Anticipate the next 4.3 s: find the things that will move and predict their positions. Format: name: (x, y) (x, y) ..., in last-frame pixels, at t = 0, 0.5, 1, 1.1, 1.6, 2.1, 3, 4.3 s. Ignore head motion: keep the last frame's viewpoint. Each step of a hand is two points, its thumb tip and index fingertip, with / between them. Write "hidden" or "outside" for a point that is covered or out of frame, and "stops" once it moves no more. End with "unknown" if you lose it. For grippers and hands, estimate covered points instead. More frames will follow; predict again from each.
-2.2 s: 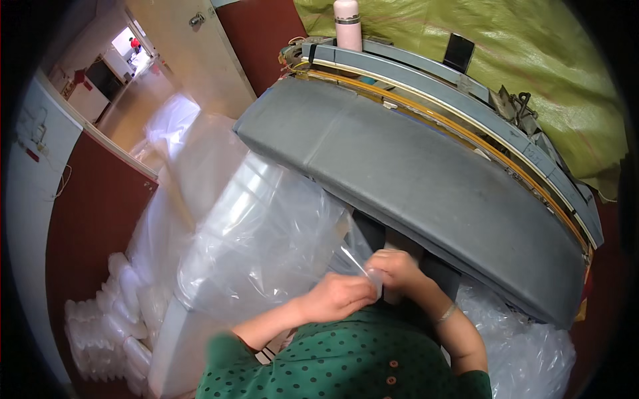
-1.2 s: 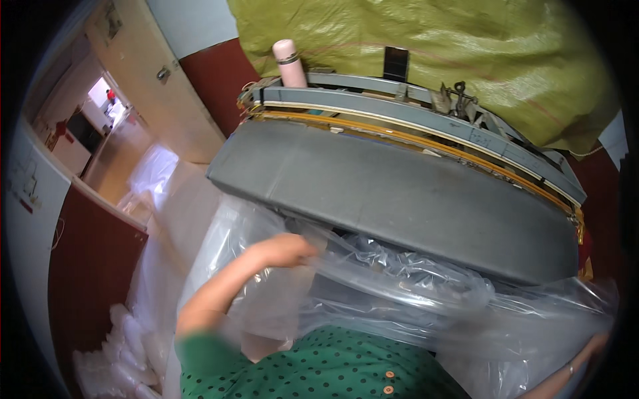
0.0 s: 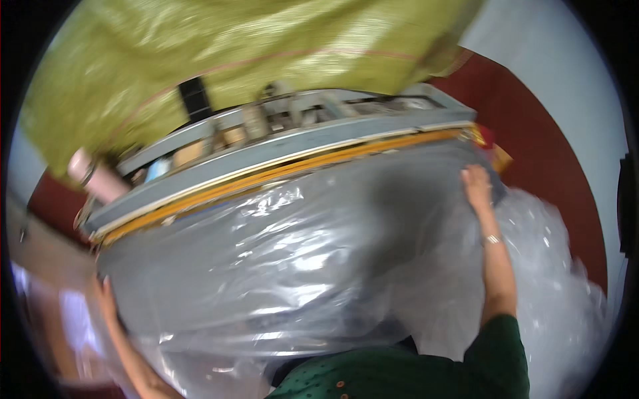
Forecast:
large clear plastic sheet: (310, 269) (313, 284) (270, 298) (262, 296) (201, 363) (202, 391) (271, 378) (360, 276)
left hand: (106, 279)/(96, 274) (117, 297)/(106, 291) (91, 314)/(84, 309) (114, 342)/(103, 335) outside outside (93, 313)/(97, 313) (211, 270)/(214, 267)
right hand: (467, 173)/(469, 167) (453, 167)/(465, 163) (443, 164)/(451, 150) (442, 162)/(449, 150) (431, 129)/(437, 116) (412, 124)/(413, 112) (441, 256)/(442, 249) (452, 166)/(461, 168)

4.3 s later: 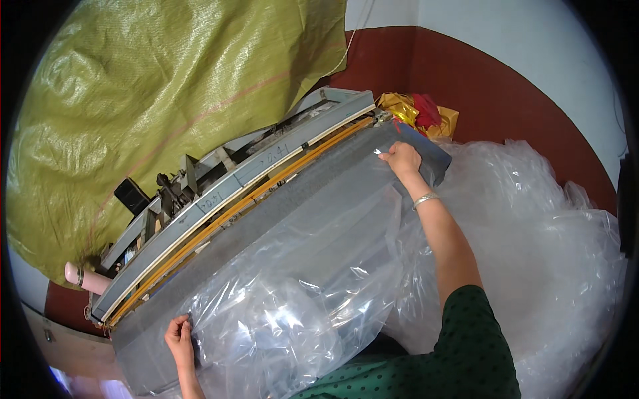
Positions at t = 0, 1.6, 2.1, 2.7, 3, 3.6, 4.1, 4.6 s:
large clear plastic sheet: (305, 299) (269, 336) (276, 339) (268, 293) (264, 285) (260, 286) stops
left hand: (187, 322)/(188, 319) (145, 340)/(141, 342) (146, 338)/(143, 339) (121, 325)/(125, 328) (117, 318)/(121, 322) (117, 321)/(116, 324) stops
right hand: (382, 156)/(393, 153) (426, 130)/(427, 128) (449, 128)/(448, 127) (380, 123)/(382, 126) (371, 122)/(375, 125) (373, 122)/(378, 120) stops

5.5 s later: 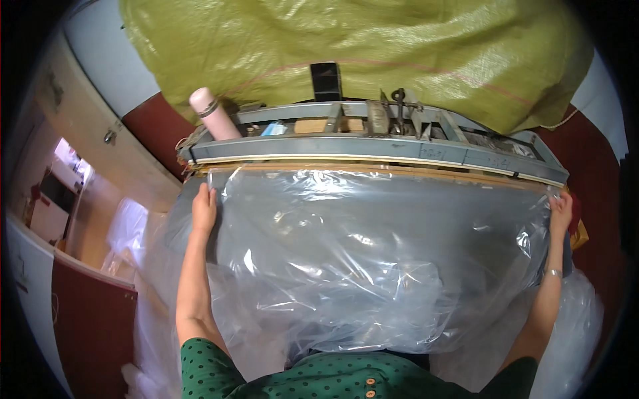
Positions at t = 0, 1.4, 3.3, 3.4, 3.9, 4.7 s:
large clear plastic sheet: (369, 264) (374, 304) (360, 280) (358, 279) (370, 273) (390, 253)
left hand: (213, 191)/(209, 194) (259, 262)/(264, 251) (222, 224)/(214, 210) (219, 221)/(212, 207) (252, 202)/(249, 194) (206, 178)/(207, 182)
right hand: (551, 200)/(558, 193) (568, 246)/(571, 250) (563, 232)/(564, 239) (563, 233)/(564, 240) (579, 241)/(577, 242) (544, 193)/(543, 198)

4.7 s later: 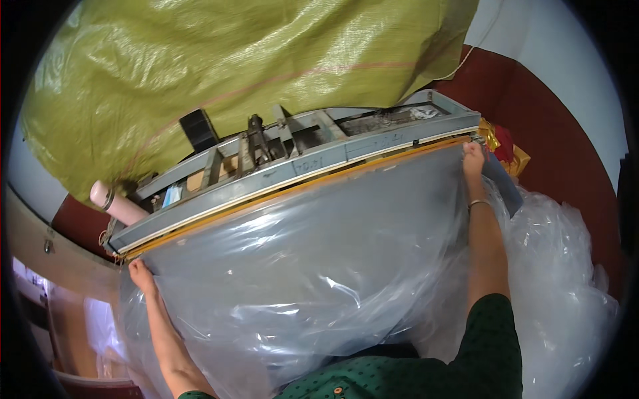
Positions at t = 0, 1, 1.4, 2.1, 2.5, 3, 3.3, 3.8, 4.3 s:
large clear plastic sheet: (319, 269) (293, 279) (273, 306) (317, 307) (320, 307) (323, 305) (326, 298) (332, 266) (328, 262)
left hand: (138, 257)/(140, 261) (141, 258)/(140, 258) (115, 293)/(112, 293) (263, 351)/(247, 325) (218, 284)/(200, 263) (195, 257)/(190, 248) (176, 249)/(176, 249) (144, 246)/(147, 251) (142, 249)/(142, 251)
right hand: (464, 143)/(465, 148) (460, 128)/(464, 124) (231, 250)/(231, 235) (524, 196)/(525, 198) (521, 193)/(524, 194) (533, 190)/(533, 191) (536, 178)/(531, 177) (475, 142)/(475, 146) (474, 142)/(477, 143)

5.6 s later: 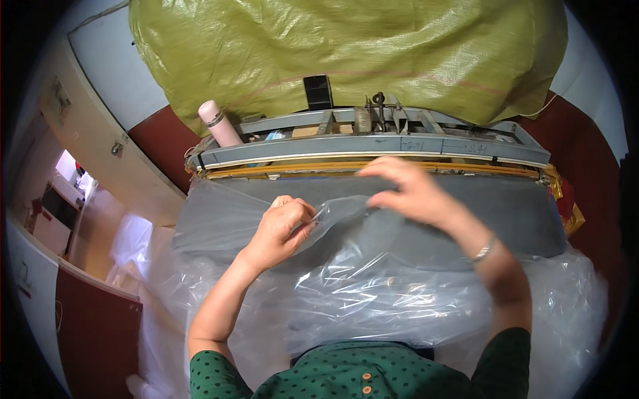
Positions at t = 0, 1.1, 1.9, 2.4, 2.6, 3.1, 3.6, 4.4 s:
large clear plastic sheet: (359, 274) (353, 279) (432, 287) (443, 279) (422, 286) (364, 268) (372, 270) (395, 274)
left hand: (312, 226)/(305, 224) (289, 329)/(292, 323) (492, 251)/(495, 245) (474, 315)/(484, 308) (329, 346)/(346, 335) (136, 195)/(133, 191) (284, 227)/(281, 207) (299, 196)/(294, 193)
right hand: (380, 200)/(373, 174) (541, 204)/(537, 201) (553, 207)/(551, 213) (550, 204)/(548, 211) (555, 207)/(552, 211) (551, 204)/(551, 209) (559, 212)/(557, 212) (572, 217)/(569, 217)

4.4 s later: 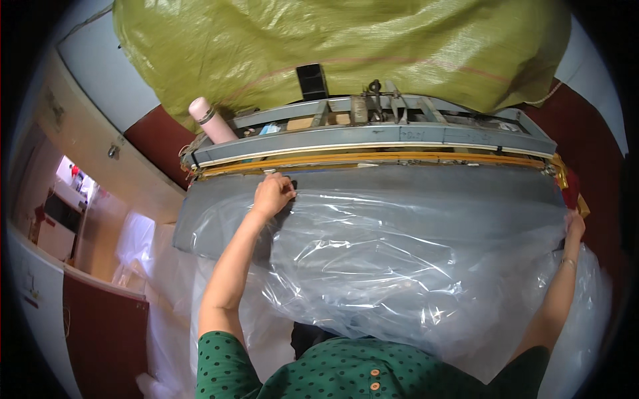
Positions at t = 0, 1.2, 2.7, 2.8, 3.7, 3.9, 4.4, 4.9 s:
large clear plastic sheet: (384, 269) (399, 237) (373, 269) (374, 269) (398, 277) (401, 278) (394, 282) (382, 254)
left hand: (283, 194)/(278, 191) (221, 171)/(218, 174) (266, 209)/(253, 184) (272, 214)/(261, 190) (312, 220)/(300, 193) (316, 208)/(309, 188) (310, 183)/(305, 182) (224, 174)/(225, 180)
right hand: (556, 206)/(553, 206) (519, 167)/(520, 170) (513, 243)/(518, 248) (517, 249)/(521, 254) (524, 287)/(529, 291) (527, 295)/(530, 299) (537, 298)/(539, 303) (513, 188)/(512, 190)

